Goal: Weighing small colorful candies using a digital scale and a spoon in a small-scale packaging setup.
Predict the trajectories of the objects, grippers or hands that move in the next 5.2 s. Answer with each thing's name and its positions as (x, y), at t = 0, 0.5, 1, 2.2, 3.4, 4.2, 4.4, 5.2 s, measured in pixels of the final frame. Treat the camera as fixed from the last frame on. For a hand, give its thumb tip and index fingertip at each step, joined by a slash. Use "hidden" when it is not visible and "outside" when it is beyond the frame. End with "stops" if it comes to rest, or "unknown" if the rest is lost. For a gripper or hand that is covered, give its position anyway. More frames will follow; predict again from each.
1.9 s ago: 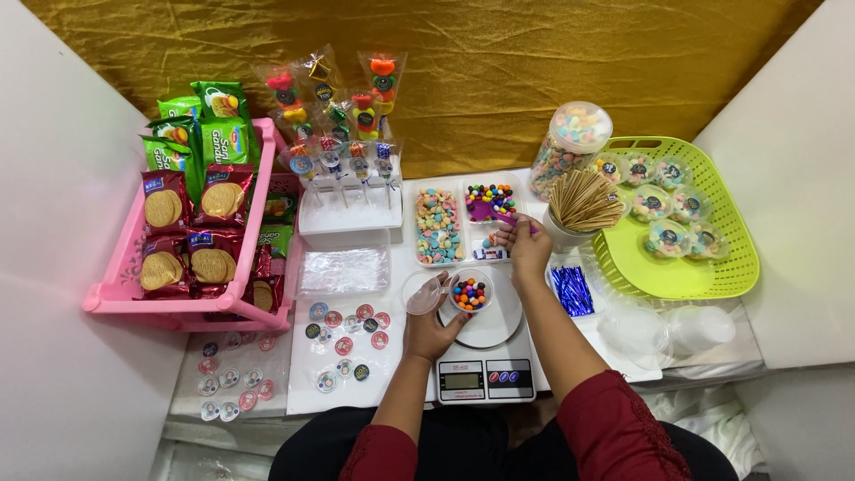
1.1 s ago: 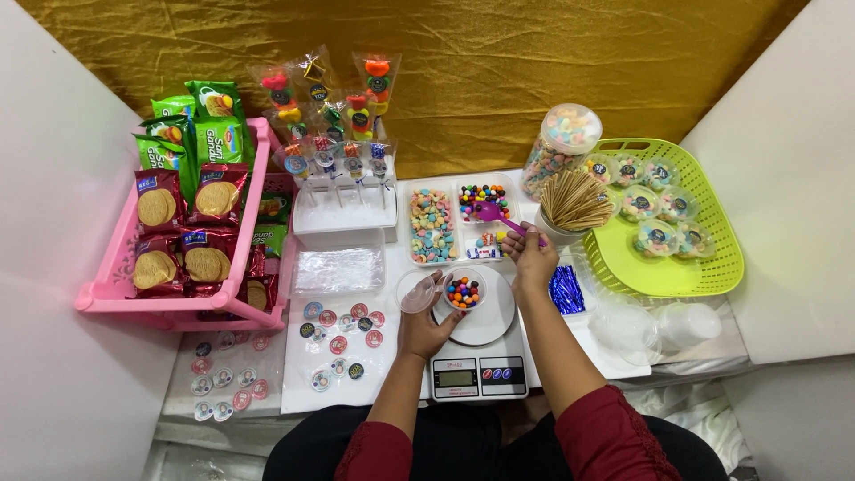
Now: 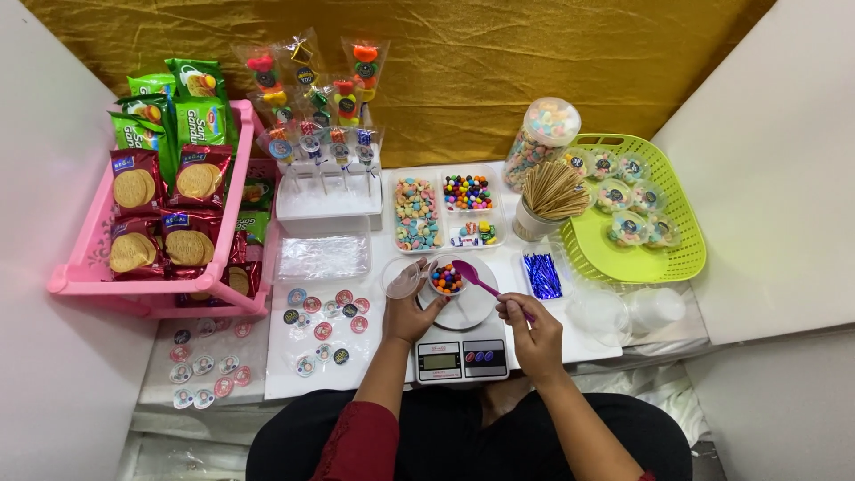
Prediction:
purple plastic spoon: (485, 286) (493, 202) (487, 189) (497, 214) (489, 207) (491, 212) (492, 222) (501, 260)
right hand: (509, 302)/(498, 299) (504, 208)/(500, 208) (492, 200)/(488, 196) (522, 230)/(515, 220) (509, 213)/(501, 207) (522, 225)/(513, 218) (526, 235)/(517, 228) (526, 280)/(514, 271)

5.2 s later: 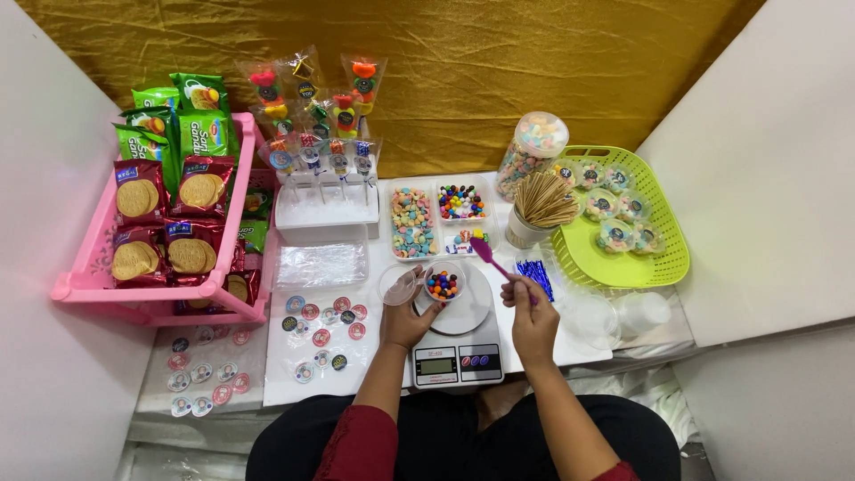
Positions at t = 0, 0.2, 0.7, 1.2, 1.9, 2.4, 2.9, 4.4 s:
purple plastic spoon: (497, 266) (494, 230) (472, 210) (466, 205) (484, 224) (493, 278) (481, 292) (480, 215)
right hand: (521, 285)/(510, 277) (513, 242)/(505, 236) (484, 211)/(480, 211) (483, 208)/(477, 206) (515, 233)/(505, 228) (531, 282)/(517, 281) (507, 300)/(492, 302) (504, 220)/(495, 216)

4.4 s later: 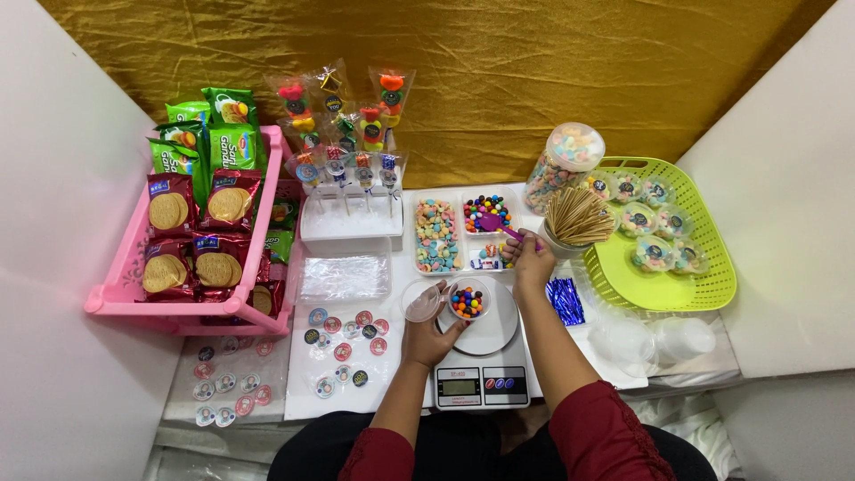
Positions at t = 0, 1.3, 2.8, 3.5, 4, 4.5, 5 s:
purple plastic spoon: (506, 230) (515, 279) (492, 224) (489, 219) (499, 233) (517, 266) (500, 301)
right hand: (531, 235)/(522, 231) (556, 279)/(543, 280) (505, 226)/(497, 224) (507, 224)/(499, 220) (528, 241)/(516, 235) (560, 271)/(545, 268) (527, 303)/(513, 305)

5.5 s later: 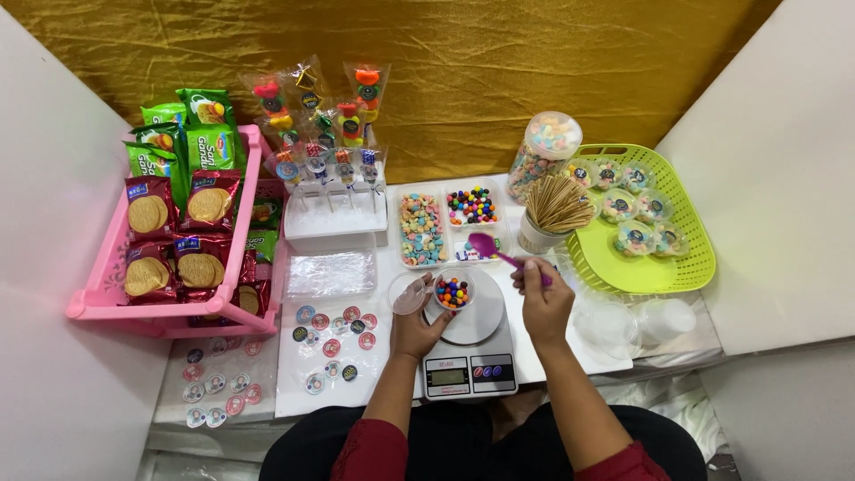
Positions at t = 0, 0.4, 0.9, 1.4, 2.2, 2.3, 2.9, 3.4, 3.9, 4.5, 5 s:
purple plastic spoon: (504, 257) (486, 220) (473, 220) (470, 211) (480, 212) (483, 215) (472, 212) (480, 213) (469, 212) (471, 215) (485, 217)
right hand: (531, 264)/(514, 262) (500, 227)/(496, 223) (481, 235)/(478, 226) (476, 227)/(471, 220) (494, 222)/(488, 217) (495, 230)/(489, 224) (488, 222)/(480, 217) (506, 219)/(495, 212) (490, 216)/(482, 211) (481, 216)/(474, 215) (513, 221)/(502, 216)

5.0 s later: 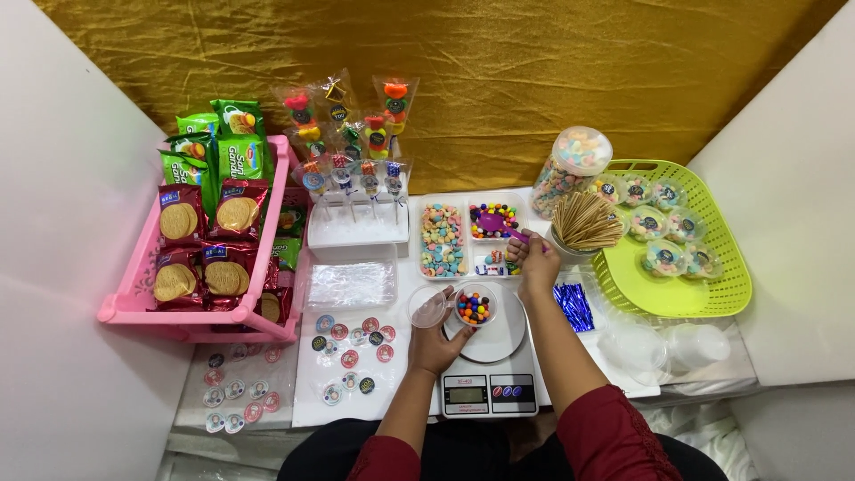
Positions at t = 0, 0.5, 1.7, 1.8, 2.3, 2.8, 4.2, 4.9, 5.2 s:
purple plastic spoon: (508, 230) (502, 223) (514, 236) (516, 238) (525, 243) (532, 239) (516, 340) (518, 351) (518, 350)
small clear cup of colorful candies: (474, 307) (473, 307) (472, 307) (474, 307) (471, 308) (482, 325) stops
round clear plastic lid: (429, 307) (427, 307) (426, 307) (428, 307) (427, 310) (425, 306) (426, 332) stops
left hand: (476, 329)/(462, 292) (475, 330)/(462, 291) (473, 329)/(460, 291) (474, 331)/(458, 290) (475, 340)/(454, 290) (443, 336)/(417, 311) (428, 349)/(408, 336) (433, 357)/(418, 343) (435, 358)/(418, 343)
right hand: (536, 235)/(525, 229) (520, 230)/(514, 228) (538, 239)/(528, 235) (541, 243)/(530, 237) (550, 251)/(540, 244) (557, 250)/(547, 242) (553, 353)/(540, 343) (550, 364)/(537, 352) (553, 364)/(538, 352)

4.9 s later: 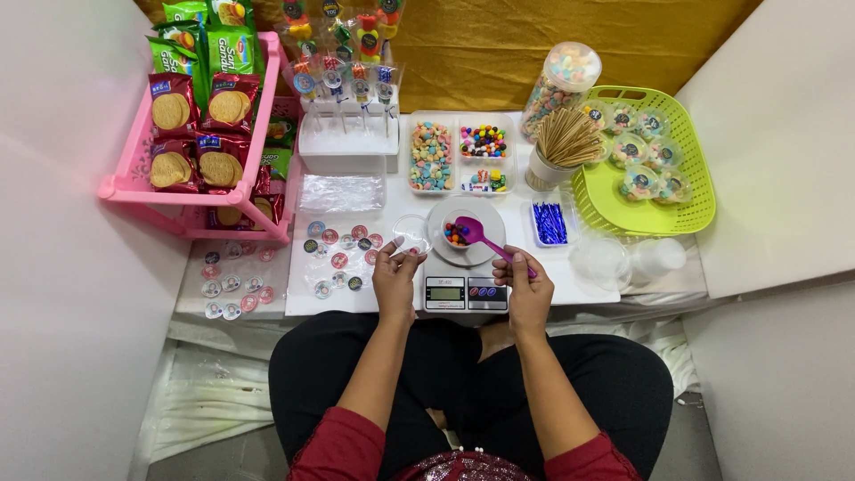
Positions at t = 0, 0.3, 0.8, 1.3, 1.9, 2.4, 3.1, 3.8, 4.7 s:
purple plastic spoon: (490, 244) (491, 245) (478, 245) (487, 244) (519, 207) (496, 153) (488, 141) (493, 138) (496, 149)
round clear plastic lid: (410, 235) (411, 235) (412, 236) (413, 236) (414, 236) (414, 236) (413, 235) (416, 227) (447, 221)
left hand: (414, 252)/(400, 240) (415, 252)/(400, 241) (416, 253)/(402, 241) (417, 253)/(402, 240) (416, 256)/(404, 238) (413, 261)/(405, 243) (414, 252)/(412, 237) (415, 245)/(414, 233) (456, 266)/(443, 225)
right hand: (518, 255)/(507, 246) (521, 256)/(509, 247) (495, 260)/(487, 252) (499, 258)/(493, 251) (539, 223)/(529, 210) (502, 168)/(499, 154) (508, 147)/(501, 141) (512, 147)/(504, 138) (489, 224)/(475, 219)

